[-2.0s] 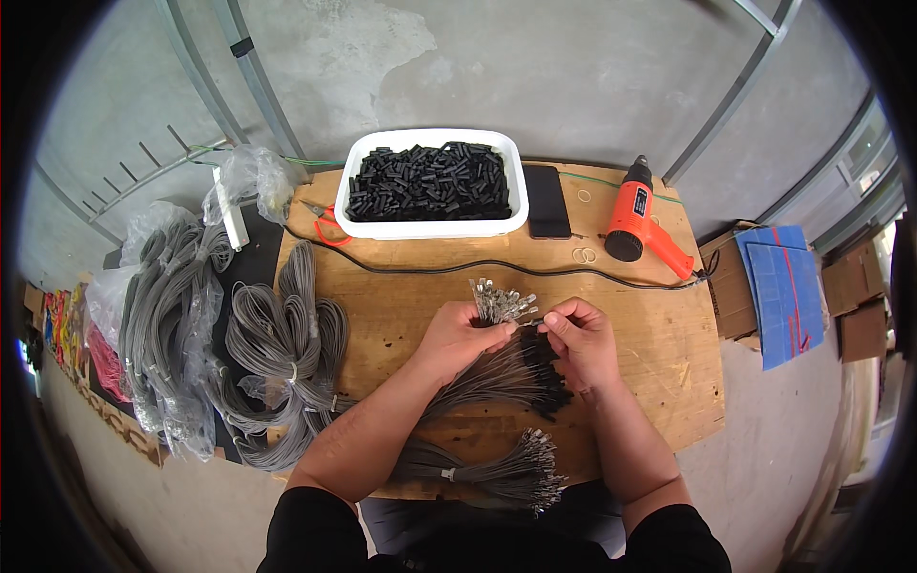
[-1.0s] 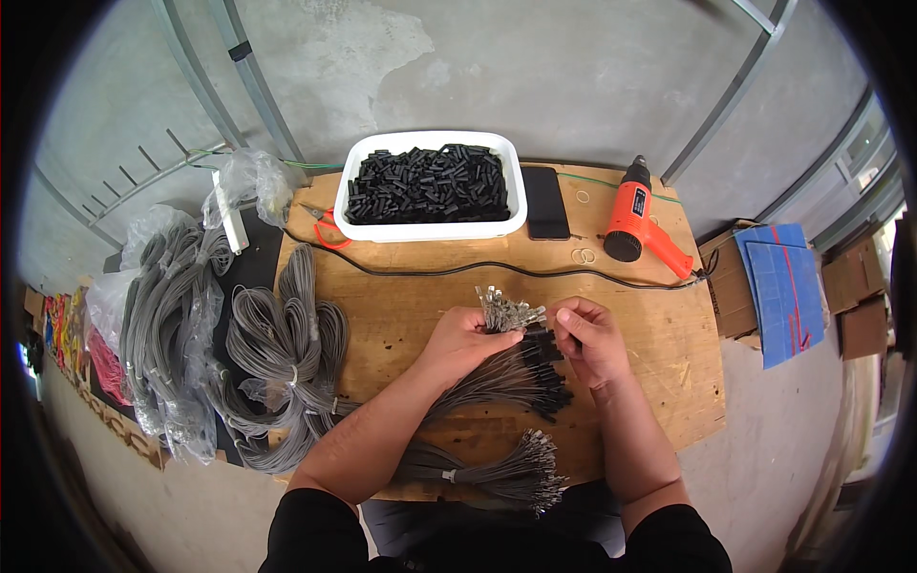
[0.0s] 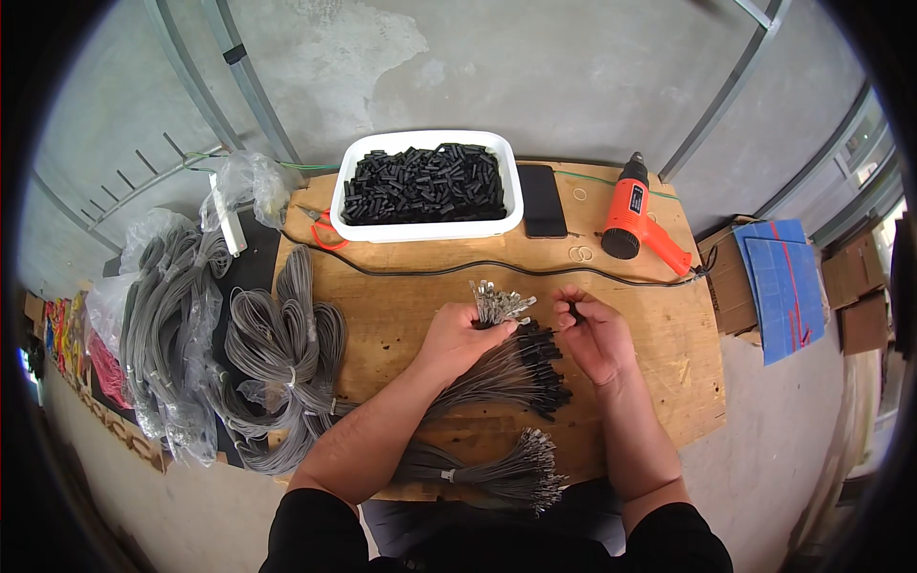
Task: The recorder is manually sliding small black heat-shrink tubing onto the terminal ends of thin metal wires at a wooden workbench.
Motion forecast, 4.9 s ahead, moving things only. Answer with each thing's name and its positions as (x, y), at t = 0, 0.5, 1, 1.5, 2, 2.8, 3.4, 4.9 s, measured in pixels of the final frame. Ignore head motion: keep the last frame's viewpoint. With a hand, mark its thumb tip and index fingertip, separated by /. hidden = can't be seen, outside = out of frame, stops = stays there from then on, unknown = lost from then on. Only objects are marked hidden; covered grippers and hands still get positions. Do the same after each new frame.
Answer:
handful of black heat-shrink tubes: (575, 312) (575, 325) (561, 335) (557, 340) (559, 339) (562, 336) (562, 342) (571, 330)
right hand: (578, 293)/(569, 287) (579, 291)/(565, 296) (552, 307)/(539, 307) (539, 320)/(537, 310) (540, 319)/(539, 312) (557, 305)/(547, 311) (552, 308)/(548, 316) (568, 302)/(556, 300)

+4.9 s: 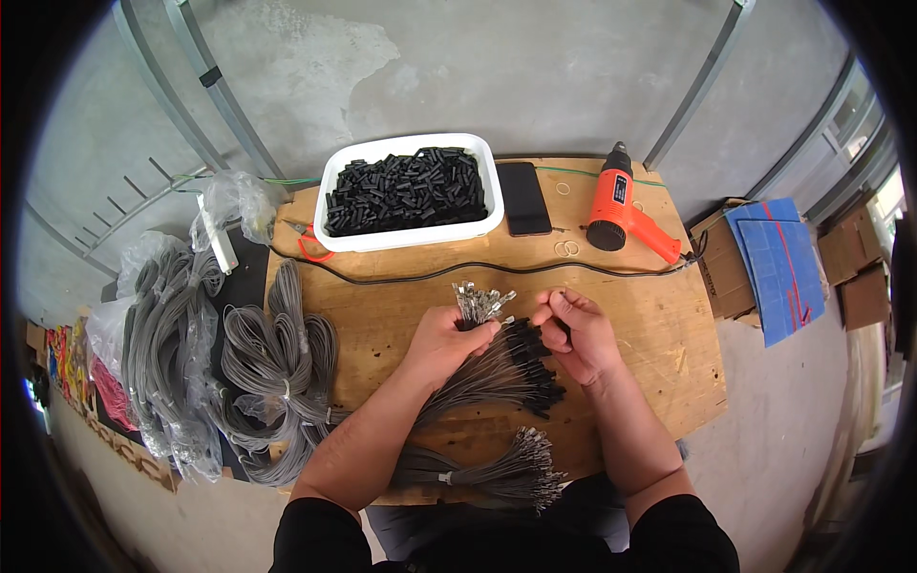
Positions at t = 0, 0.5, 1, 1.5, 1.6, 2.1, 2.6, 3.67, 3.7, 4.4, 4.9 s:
right hand: (555, 299)/(543, 298) (541, 310)/(531, 304) (530, 317)/(526, 310) (532, 320)/(524, 312) (531, 321)/(524, 313) (529, 327)/(526, 319) (529, 325)/(526, 320) (535, 317)/(528, 321) (538, 315)/(531, 318) (530, 319)/(527, 313) (524, 326)/(529, 308)

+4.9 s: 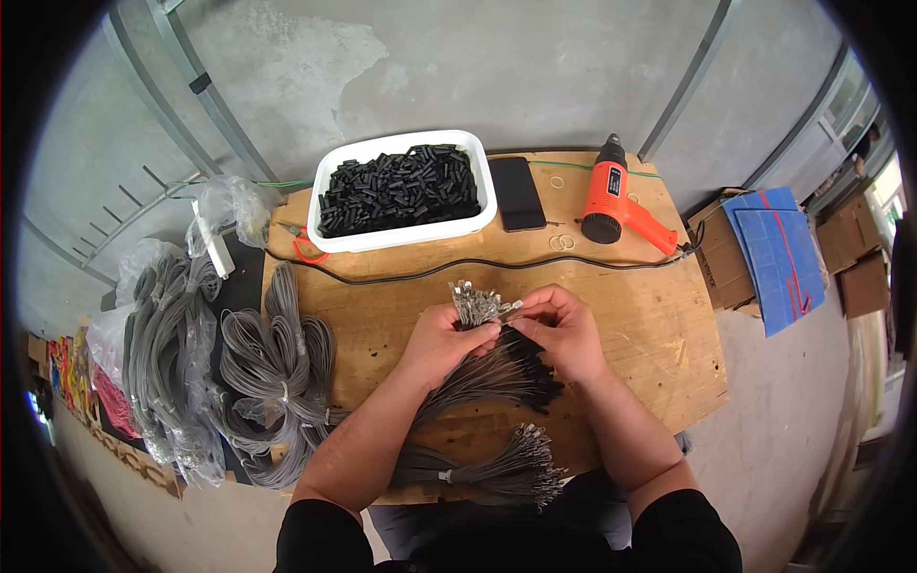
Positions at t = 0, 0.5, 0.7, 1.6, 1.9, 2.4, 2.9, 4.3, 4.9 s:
handful of black heat-shrink tubes: hidden (557, 304) (555, 303) (552, 293) (547, 296) (538, 301) (527, 306) hidden hidden
right hand: (519, 321)/(524, 304) (559, 297)/(554, 285) (555, 304)/(556, 287) (561, 285)/(555, 279) (551, 291)/(542, 290) (550, 293)/(542, 287) (533, 307)/(521, 297) (527, 314)/(527, 305) (526, 319)/(525, 309)

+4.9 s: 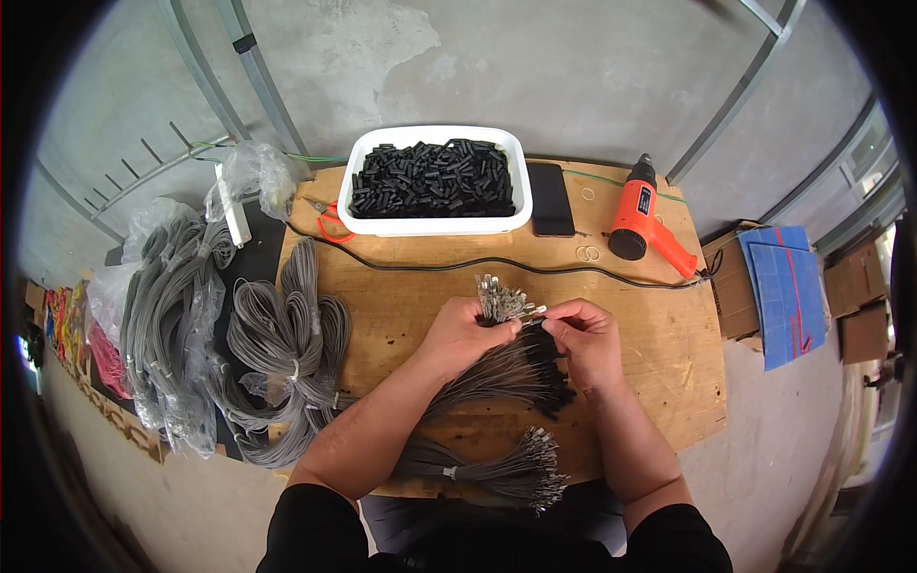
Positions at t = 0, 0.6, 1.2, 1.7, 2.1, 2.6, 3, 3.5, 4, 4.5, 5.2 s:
handful of black heat-shrink tubes: hidden hidden hidden hidden hidden hidden (568, 303) (544, 315) hidden hidden hidden
right hand: (547, 324)/(548, 315) (570, 303)/(555, 304) (562, 309)/(553, 312) (577, 300)/(565, 303) (554, 320)/(555, 320) (592, 299)/(587, 285) (578, 301)/(570, 290) (551, 318)/(544, 305) (553, 318)/(549, 308) (550, 320)/(548, 315) (571, 304)/(560, 309)

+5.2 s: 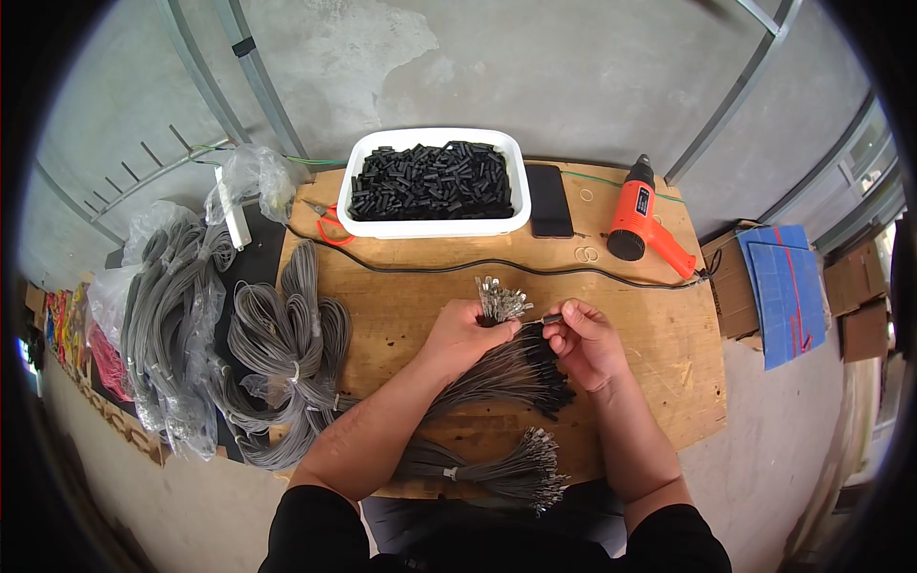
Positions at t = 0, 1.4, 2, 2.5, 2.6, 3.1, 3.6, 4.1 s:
left hand: (516, 328)/(515, 324) (520, 327)/(520, 320) (499, 316)/(504, 309) (500, 314)/(506, 303) (503, 312)/(510, 305) (512, 318)/(513, 325) (516, 313)/(520, 320) (517, 309)/(517, 317)
right hand: (570, 305)/(559, 310) (587, 294)/(580, 308) (524, 375)/(522, 331) (530, 384)/(529, 334) (527, 350)/(542, 298) (493, 290)/(503, 289) (486, 239)/(494, 223) (429, 209)/(430, 175)

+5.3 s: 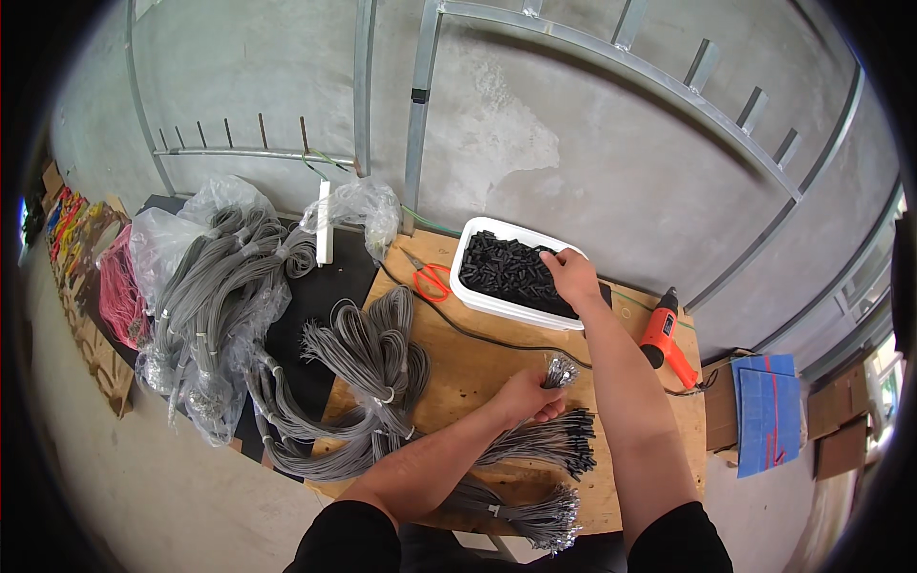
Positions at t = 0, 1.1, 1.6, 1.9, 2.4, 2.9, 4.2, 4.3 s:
handful of black heat-shrink tubes: (556, 262) (609, 322) (596, 394) stops
right hand: (548, 253)/(560, 260) (610, 298)/(602, 304) (577, 387)/(573, 385) (578, 391)/(575, 394) (576, 397)/(572, 399) (600, 381)/(586, 379) (582, 395)/(584, 388) (580, 396)/(582, 389)

